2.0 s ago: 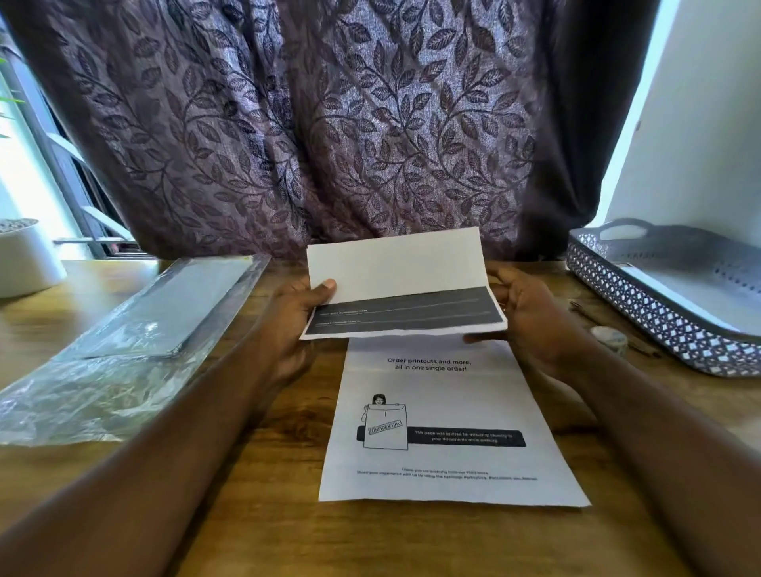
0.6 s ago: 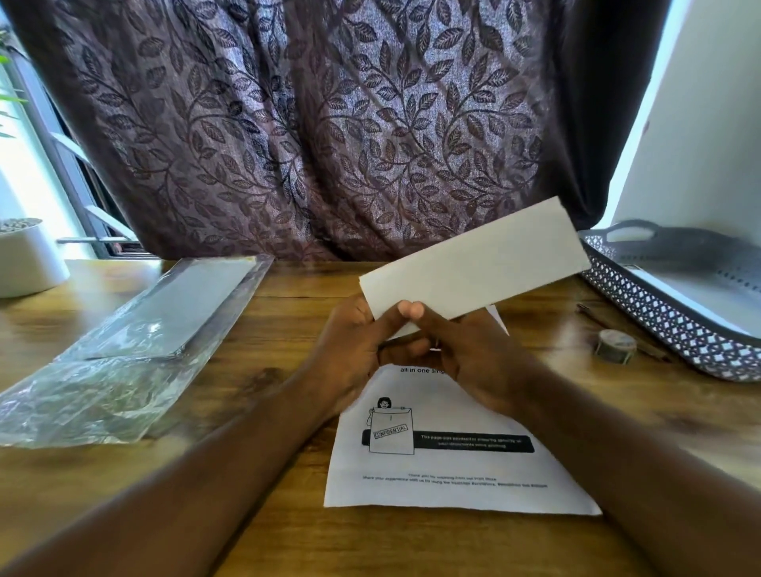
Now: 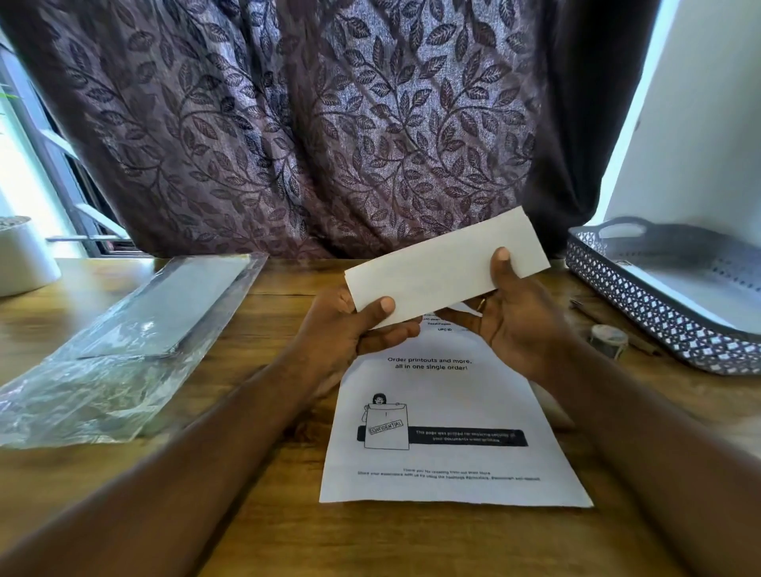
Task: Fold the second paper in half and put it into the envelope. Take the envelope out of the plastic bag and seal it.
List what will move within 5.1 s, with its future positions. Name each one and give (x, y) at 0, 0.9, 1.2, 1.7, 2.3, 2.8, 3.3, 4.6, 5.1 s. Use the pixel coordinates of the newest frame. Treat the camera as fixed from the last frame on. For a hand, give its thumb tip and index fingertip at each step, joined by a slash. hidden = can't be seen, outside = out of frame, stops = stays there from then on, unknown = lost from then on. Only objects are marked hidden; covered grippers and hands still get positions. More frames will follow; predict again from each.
folded white paper: (445, 270) (405, 265) (336, 276) (377, 259) (400, 271) (417, 294) (423, 314) (402, 365) (402, 365)
clear plastic bag: (131, 353) (131, 353) (131, 353) (131, 353) (131, 353) (131, 353) (131, 353) (131, 353) (110, 351)
left hand: (392, 300)/(395, 279) (328, 256)/(355, 262) (403, 291)/(414, 277) (346, 263)/(353, 254) (326, 267)/(337, 257) (354, 308)/(346, 255) (362, 325)/(365, 278) (362, 316)/(360, 319) (104, 397)/(115, 390)
right hand: (497, 252)/(469, 249) (472, 278)/(453, 288) (419, 290)/(399, 300) (447, 282)/(422, 287) (468, 285)/(445, 290) (487, 282)/(473, 276) (477, 301)/(464, 301) (455, 302)/(454, 308) (129, 446)/(120, 432)

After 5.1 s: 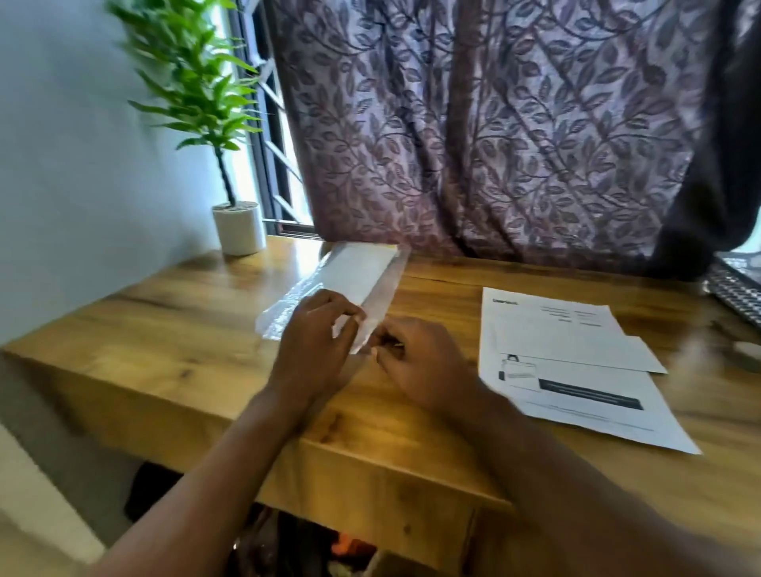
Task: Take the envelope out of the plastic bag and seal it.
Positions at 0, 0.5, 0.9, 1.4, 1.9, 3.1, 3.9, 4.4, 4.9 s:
white envelope with yellow flap: (353, 274) (353, 274) (353, 274) (346, 267) (344, 266) (331, 250) (470, 198) (524, 288) (539, 312)
clear plastic bag: (338, 295) (342, 293) (345, 288) (342, 289) (345, 289) (345, 328) (325, 300) stops
left hand: (351, 320)/(359, 316) (306, 322)/(269, 305) (300, 321)/(265, 301) (301, 323)/(262, 293) (301, 320)/(259, 290) (292, 309)/(279, 285) (462, 225)/(472, 200) (440, 233)/(498, 281) (464, 316)/(473, 286)
right hand: (375, 349)/(366, 341) (314, 347)/(308, 337) (319, 322)/(311, 295) (316, 295)/(319, 288) (313, 301)/(309, 295) (337, 183)/(338, 172) (542, 304)/(544, 285) (658, 341)/(642, 315) (710, 331)/(679, 327)

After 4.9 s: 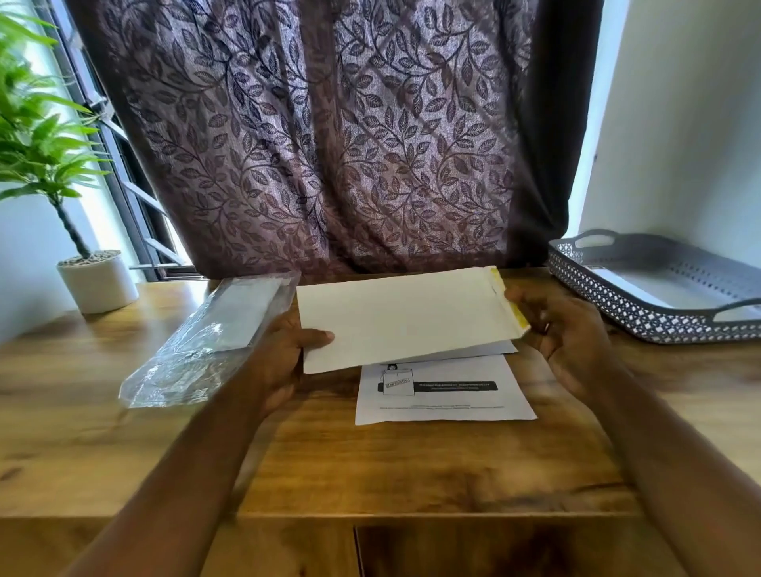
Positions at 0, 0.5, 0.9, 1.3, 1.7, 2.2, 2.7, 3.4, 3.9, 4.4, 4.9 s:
folded white paper: (470, 351) (470, 351) (470, 351) (470, 351) (470, 351) (470, 351) (470, 351) (470, 351) (470, 351) (470, 351) (444, 341)
white envelope with yellow flap: (410, 319) (395, 330) (400, 337) (400, 348) (405, 355) (396, 362) (396, 365) (384, 365) (386, 311) (384, 311) (366, 307)
left hand: (333, 339)/(338, 308) (321, 333)/(318, 303) (310, 340)/(315, 327) (318, 311)/(323, 302) (438, 299)/(435, 297) (425, 303)/(434, 297) (429, 303)/(441, 294) (428, 305)/(434, 302) (448, 338)/(432, 256) (413, 333)/(429, 261) (386, 335)/(391, 256)
right hand: (532, 312)/(513, 313) (461, 319)/(457, 301) (490, 309)/(486, 302) (488, 308)/(483, 298) (474, 327)/(468, 294) (460, 317)/(479, 294) (469, 300)/(473, 317) (447, 331)/(437, 332) (450, 291)/(438, 286) (440, 287)/(424, 287) (484, 335)/(481, 321)

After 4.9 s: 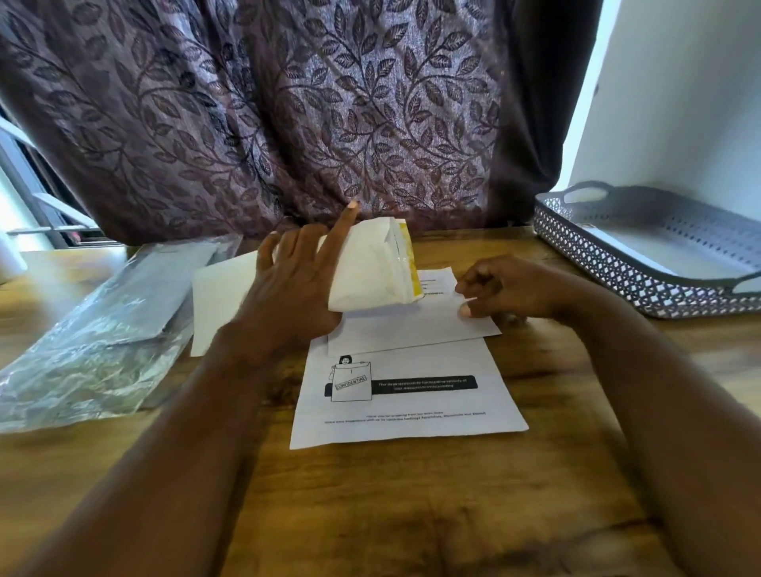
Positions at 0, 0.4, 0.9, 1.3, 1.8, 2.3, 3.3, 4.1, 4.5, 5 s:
folded white paper: (413, 325) (412, 319) (482, 196) (445, 215) hidden hidden hidden hidden hidden hidden
white envelope with yellow flap: (314, 282) (314, 283) (291, 263) (289, 263) (336, 276) (339, 279) (346, 285) (387, 360) (391, 380) (376, 401)
left hand: (340, 316)/(343, 213) (356, 324)/(338, 207) (344, 294)/(304, 195) (345, 298)/(305, 196) (385, 309)/(364, 209) (381, 309)/(368, 210) (415, 316)/(373, 203) (387, 281)/(396, 261) (395, 281)/(394, 262) (395, 253)/(390, 290)
right hand: (462, 313)/(459, 295) (460, 332)/(457, 291) (547, 202)/(547, 196) (520, 199)/(516, 193) (432, 248)/(432, 245) (412, 255)/(400, 277) (418, 267)/(424, 243) (449, 238)/(444, 249) (435, 259)/(423, 259) (408, 292)/(406, 278)

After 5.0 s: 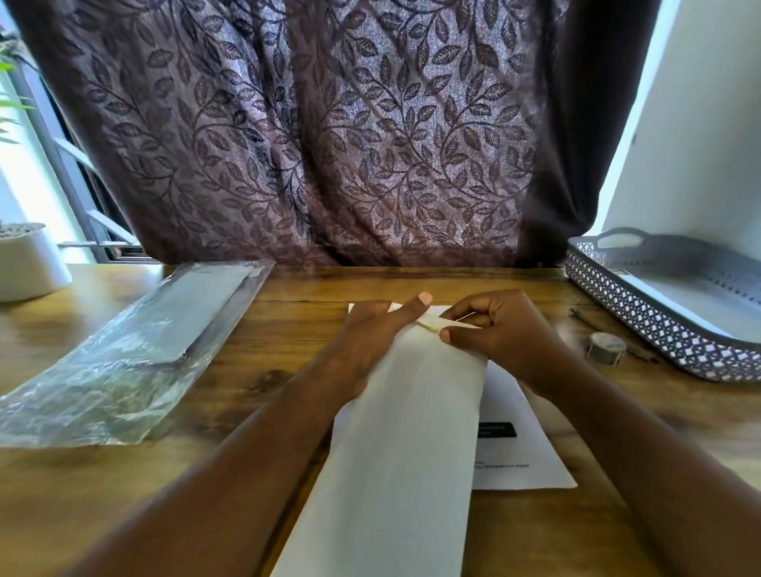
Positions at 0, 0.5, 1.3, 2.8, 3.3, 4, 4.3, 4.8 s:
white envelope with yellow flap: (402, 446) (414, 448) (424, 437) (409, 304) (462, 338) (450, 424) stops
small roll of stickers: (605, 349) (605, 349) (605, 349) (605, 349) (605, 349) (605, 349) (602, 351) (529, 335)
left hand: (429, 294)/(422, 330) (433, 332)/(440, 320) (438, 329)/(433, 317) unknown
right hand: (441, 333)/(439, 319) (441, 315)/(448, 338) (443, 318)/(445, 331) (460, 290)/(436, 283) (493, 291)/(474, 285) (485, 327)/(487, 337) (608, 332)/(598, 321) (525, 350)/(528, 342)

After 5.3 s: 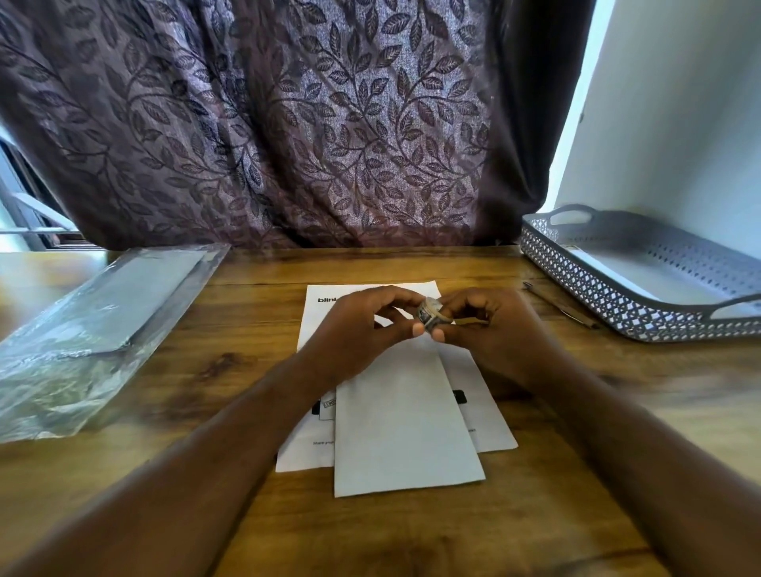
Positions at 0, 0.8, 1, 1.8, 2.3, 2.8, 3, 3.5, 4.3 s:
white envelope with yellow flap: (400, 399) (400, 399) (400, 399) (400, 399) (400, 399) (400, 399) (400, 399) (397, 392) (411, 430)
small roll of stickers: (430, 315) (430, 312) (434, 309) (435, 309) (532, 307) stops
small sticker piece: hidden hidden hidden (409, 294) (405, 292) (421, 302) (422, 314) (433, 321) (418, 316)
left hand: (419, 327)/(424, 300) (426, 331)/(419, 296) (425, 321)/(420, 295) (396, 291)/(399, 295) (389, 292)/(393, 297) (399, 301)/(406, 301) (407, 310)/(410, 304) (398, 318)/(376, 279) (419, 338)/(391, 315)
right hand: (433, 336)/(435, 323) (428, 342)/(439, 302) (431, 334)/(439, 286) (441, 334)/(436, 279) (523, 314)/(538, 289) (438, 281)/(434, 317) (431, 310)/(425, 324) (435, 315)/(434, 322) (422, 309)/(431, 318)

